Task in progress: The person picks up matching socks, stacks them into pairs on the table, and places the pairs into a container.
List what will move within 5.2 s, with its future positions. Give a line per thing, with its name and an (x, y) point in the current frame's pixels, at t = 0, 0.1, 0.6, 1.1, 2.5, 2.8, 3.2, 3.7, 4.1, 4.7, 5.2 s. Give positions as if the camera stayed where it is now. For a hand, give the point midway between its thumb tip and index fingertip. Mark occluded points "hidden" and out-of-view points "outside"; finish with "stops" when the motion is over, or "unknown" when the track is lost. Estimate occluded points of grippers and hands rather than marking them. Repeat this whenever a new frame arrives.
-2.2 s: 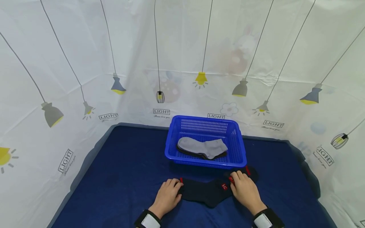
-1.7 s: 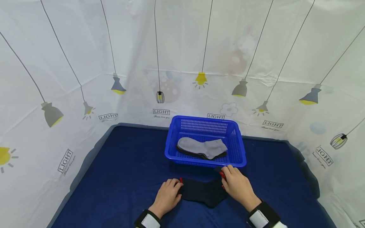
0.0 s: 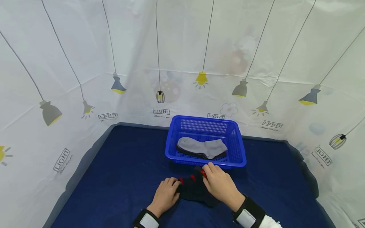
dark navy sock with red marks: (197, 180) (199, 180) (207, 181) (210, 183) (213, 184) (213, 184) (213, 184) (214, 184) (214, 185) (211, 184) (204, 187)
left hand: (181, 184) (182, 184) (184, 184) (189, 184) (194, 184) (194, 183) (194, 183) (195, 181) (196, 179) (189, 180) (181, 183)
right hand: (203, 172) (206, 173) (219, 174) (226, 175) (234, 177) (234, 178) (234, 178) (233, 180) (234, 178) (232, 177) (225, 181)

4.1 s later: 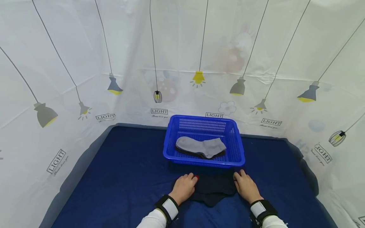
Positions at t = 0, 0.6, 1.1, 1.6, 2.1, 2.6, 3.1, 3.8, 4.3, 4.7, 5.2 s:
dark navy sock with red marks: (213, 184) (210, 184) (203, 187) (201, 189) stops
left hand: (194, 179) (188, 180) (179, 183) (177, 185) (177, 187) (176, 183) (176, 182) (175, 180) (176, 181) stops
right hand: (233, 178) (231, 176) (224, 181) (222, 185) (222, 187) (224, 185) (223, 185) (223, 183) (221, 180) stops

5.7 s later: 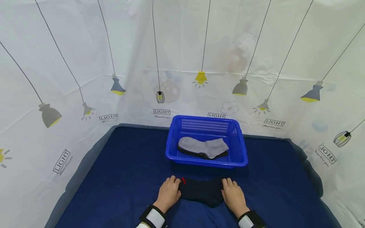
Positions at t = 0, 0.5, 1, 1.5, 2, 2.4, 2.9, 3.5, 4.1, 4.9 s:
dark navy sock with red marks: (202, 190) (202, 190) (202, 190) (203, 188) (203, 185) (203, 180) (203, 170) (203, 159) (205, 150) (205, 145)
dark navy sock with red marks: hidden hidden (203, 199) (203, 197) (204, 193) (203, 188) (204, 178) (204, 166) (205, 156) (205, 150)
left hand: (180, 183) (179, 184) (179, 183) (179, 181) (178, 178) (177, 174) (178, 164) (180, 154) (182, 144) (186, 137)
right hand: (221, 182) (221, 183) (222, 183) (224, 181) (225, 178) (226, 173) (226, 164) (226, 152) (225, 143) (223, 137)

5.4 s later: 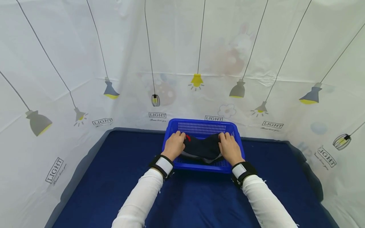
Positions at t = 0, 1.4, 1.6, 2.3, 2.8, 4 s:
left hand: (184, 140) (185, 139) (184, 140) (185, 144) (189, 151) (191, 146)
right hand: (218, 139) (214, 142) (215, 142) (216, 145) (209, 152) (211, 146)

